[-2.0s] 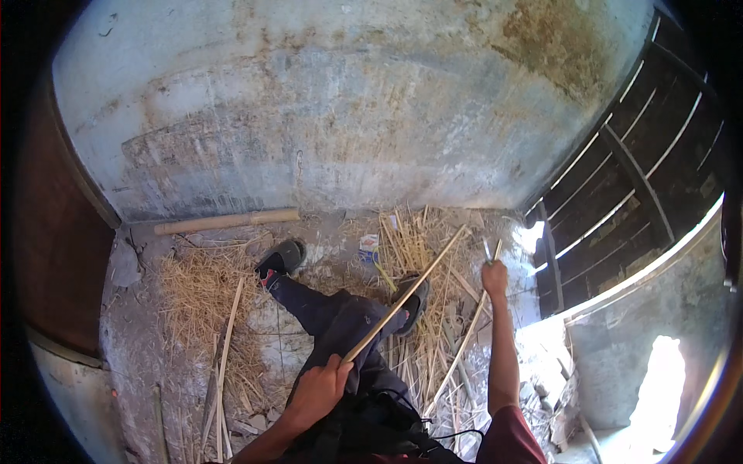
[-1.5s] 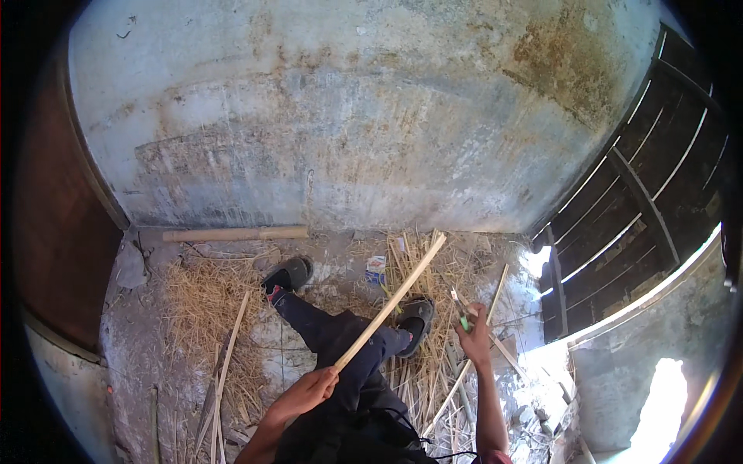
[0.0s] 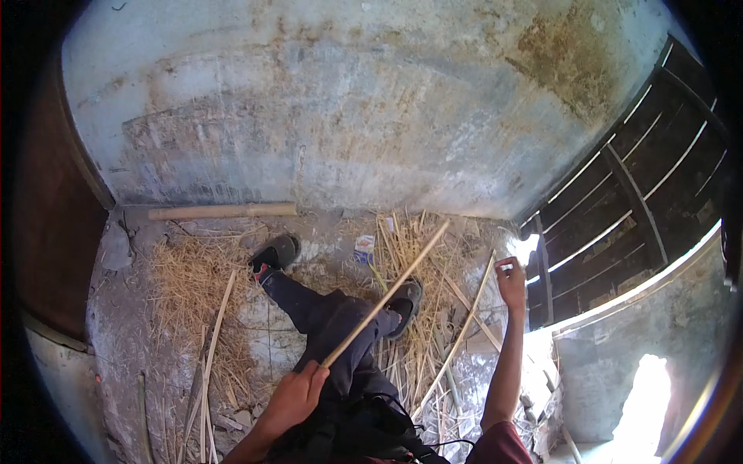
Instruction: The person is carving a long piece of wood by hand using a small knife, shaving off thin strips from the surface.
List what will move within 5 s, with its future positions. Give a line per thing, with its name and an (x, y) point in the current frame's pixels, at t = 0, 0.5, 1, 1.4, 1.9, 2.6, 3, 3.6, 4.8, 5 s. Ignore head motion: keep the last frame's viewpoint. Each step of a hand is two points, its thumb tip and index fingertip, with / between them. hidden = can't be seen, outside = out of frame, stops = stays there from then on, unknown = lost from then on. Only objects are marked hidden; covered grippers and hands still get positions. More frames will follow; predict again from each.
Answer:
long pale bamboo strip: (371, 316) (377, 301) (386, 342) (391, 344) (391, 345) (327, 317) (136, 211) (119, 372) (247, 319) (254, 326)
small green-handled knife: (506, 268) (492, 272) (496, 240) (503, 258) (504, 262) (504, 347) (489, 346) (379, 355) (472, 307) (454, 309)
left hand: (325, 372)/(319, 377) (317, 361)/(317, 381) (325, 378)/(321, 398) (323, 380)/(320, 402) (324, 381)/(320, 403) (293, 350)/(291, 361) (144, 294)/(165, 291) (66, 364)/(100, 366) (155, 315)/(186, 313) (190, 313)/(219, 307)
right hand: (499, 267)/(502, 265) (480, 275)/(478, 265) (492, 247)/(477, 242) (489, 275)/(477, 260) (489, 272)/(487, 256) (495, 355)/(497, 350) (482, 353)/(481, 348) (388, 364)/(378, 354) (451, 316)/(454, 316) (448, 318)/(449, 316)

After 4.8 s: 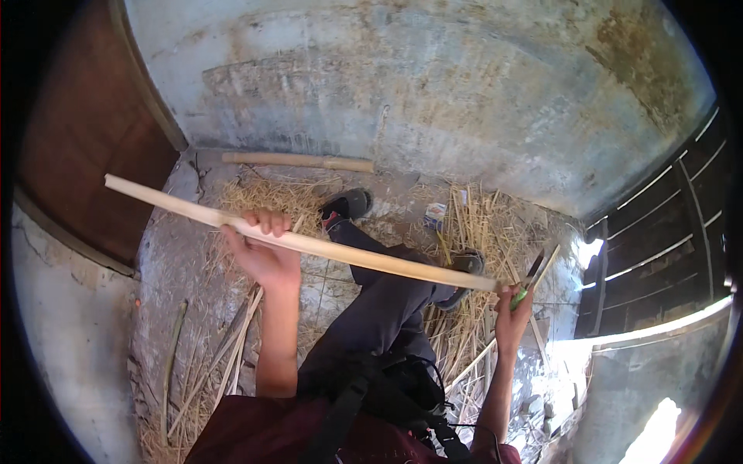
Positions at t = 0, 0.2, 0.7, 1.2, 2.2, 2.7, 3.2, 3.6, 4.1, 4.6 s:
long pale bamboo strip: (308, 245) (313, 256) (320, 257) (319, 272) (362, 289) (421, 257) (460, 248) (466, 242) (474, 242) (499, 231)
small green-handled knife: (527, 282) (510, 280) (471, 295) (469, 293) (535, 283) (488, 281) (466, 262) (441, 286) (438, 290) (474, 289)
left hand: (215, 229)/(248, 229) (250, 234)/(282, 231) (279, 240)/(309, 236) (318, 281)/(318, 287) (271, 291)/(263, 285) (381, 294)/(365, 287) (406, 305)/(391, 302) (418, 303)/(404, 301) (420, 312)/(404, 306) (419, 316)/(406, 315)
right hand: (506, 286)/(509, 288) (502, 288)/(503, 287) (461, 299)/(468, 300) (461, 299)/(469, 301) (532, 288)/(528, 286) (492, 285)/(487, 273) (467, 279)/(462, 266) (442, 299)/(454, 280) (442, 306)/(457, 285) (471, 293)/(480, 268)

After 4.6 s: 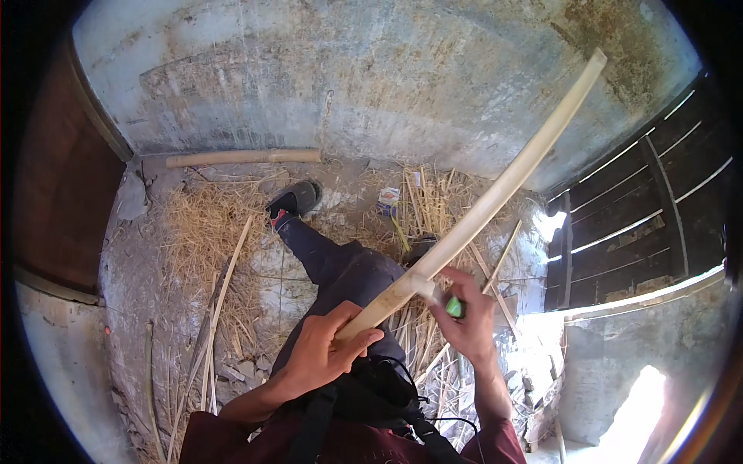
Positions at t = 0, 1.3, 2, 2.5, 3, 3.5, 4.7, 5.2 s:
long pale bamboo strip: (462, 234) (464, 230) (449, 235) (450, 269) (456, 245) (454, 206) stops
small green-handled knife: (438, 296) (429, 298) (443, 301) (485, 250) (492, 263) (401, 315) (429, 304) (428, 298)
left hand: (380, 334)/(366, 332) (359, 313)/(367, 308) (371, 307)/(378, 314) (361, 332)/(352, 312) (373, 330)/(354, 332) (375, 321)/(363, 321) (373, 323)/(356, 325) (369, 321)/(351, 322)
right hand: (434, 300)/(443, 273) (422, 313)/(437, 293) (422, 301)/(423, 272) (461, 252)/(450, 253) (491, 267)/(496, 247) (405, 329)/(417, 313) (432, 315)/(439, 309) (431, 309)/(438, 306)

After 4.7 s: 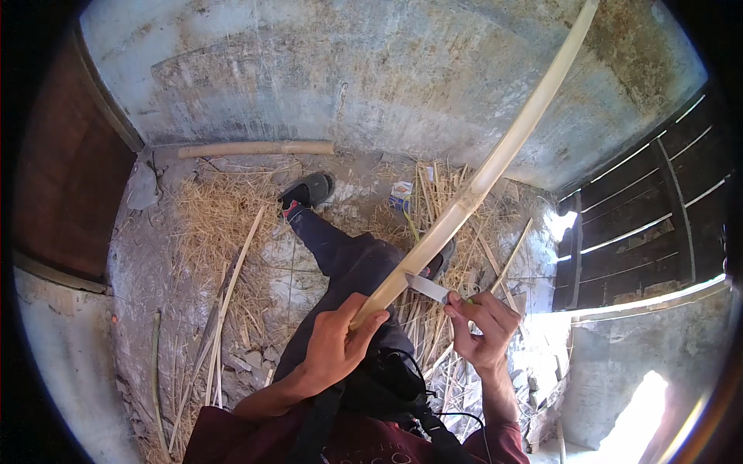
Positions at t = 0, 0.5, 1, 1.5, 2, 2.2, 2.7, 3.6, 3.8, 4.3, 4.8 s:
long pale bamboo strip: (471, 198) (468, 195) (466, 191) (443, 226) (459, 209) (464, 208) (470, 209) (476, 212) (476, 211) (466, 215) (459, 215)
small green-handled knife: (442, 296) (441, 290) (443, 284) (536, 253) (430, 299) (431, 299) (446, 293) (452, 290) (452, 289) (470, 271) (478, 264)
left hand: (385, 314)/(368, 316) (381, 312)/(364, 312) (379, 309)/(361, 310) (368, 320)/(353, 320) (377, 317)/(364, 315) (380, 318)/(367, 315) (382, 321)/(369, 318) (382, 325)/(367, 324) (381, 324)/(366, 323) (378, 323)/(362, 322) (372, 322)/(356, 323)
right hand: (445, 307)/(452, 301) (443, 302)/(451, 299) (446, 293)/(454, 296) (533, 268)/(534, 266) (435, 309)/(443, 303) (434, 311)/(442, 305) (442, 303)/(453, 304) (456, 296)/(466, 301) (456, 294)/(467, 301) (476, 276)/(484, 284) (479, 273)/(486, 274)

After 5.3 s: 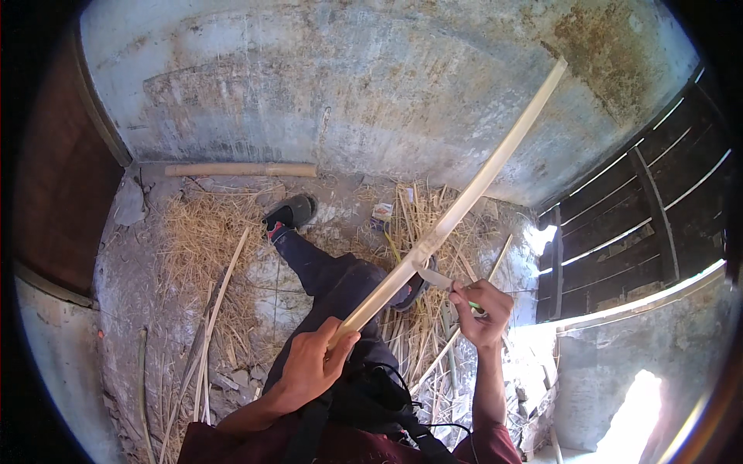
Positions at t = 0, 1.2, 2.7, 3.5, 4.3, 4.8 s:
long pale bamboo strip: (435, 238) (418, 242) (417, 254) (459, 265) (432, 273) (444, 249)
small green-handled knife: (449, 285) (486, 257) (550, 268) (491, 255) (453, 278) (411, 313)
left hand: (356, 338)/(340, 339) (338, 332)/(328, 337) (342, 333)/(329, 334) (349, 346)/(337, 341) (390, 316)/(380, 311) (385, 319)/(377, 317)
right hand: (449, 292)/(457, 291) (480, 267)/(489, 250) (543, 272)/(552, 261) (472, 259)/(463, 265) (430, 283)/(423, 282) (403, 328)/(424, 309)

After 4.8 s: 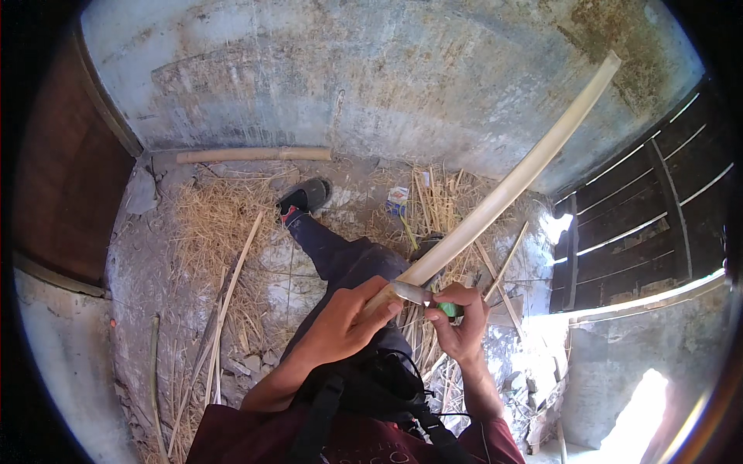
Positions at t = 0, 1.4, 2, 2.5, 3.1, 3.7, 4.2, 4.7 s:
long pale bamboo strip: (464, 234) (477, 243) (481, 238) (479, 233) (459, 219) (490, 231) (481, 226) (474, 216)
small green-handled knife: (428, 299) (416, 308) (420, 307) (415, 304) (420, 293) (443, 288) (440, 279) (458, 257)
left hand: (402, 305)/(394, 303) (416, 332)/(407, 317) (410, 332)/(406, 314) (403, 328)/(395, 311) (385, 314)/(369, 315) (399, 321)/(385, 317) (396, 316)/(383, 307) (388, 308)/(376, 306)
right hand: (419, 315)/(442, 296) (414, 315)/(433, 313) (414, 313)/(436, 313) (416, 308)/(432, 305) (422, 290)/(433, 278) (443, 281)/(440, 272) (435, 272)/(437, 263) (460, 254)/(465, 248)

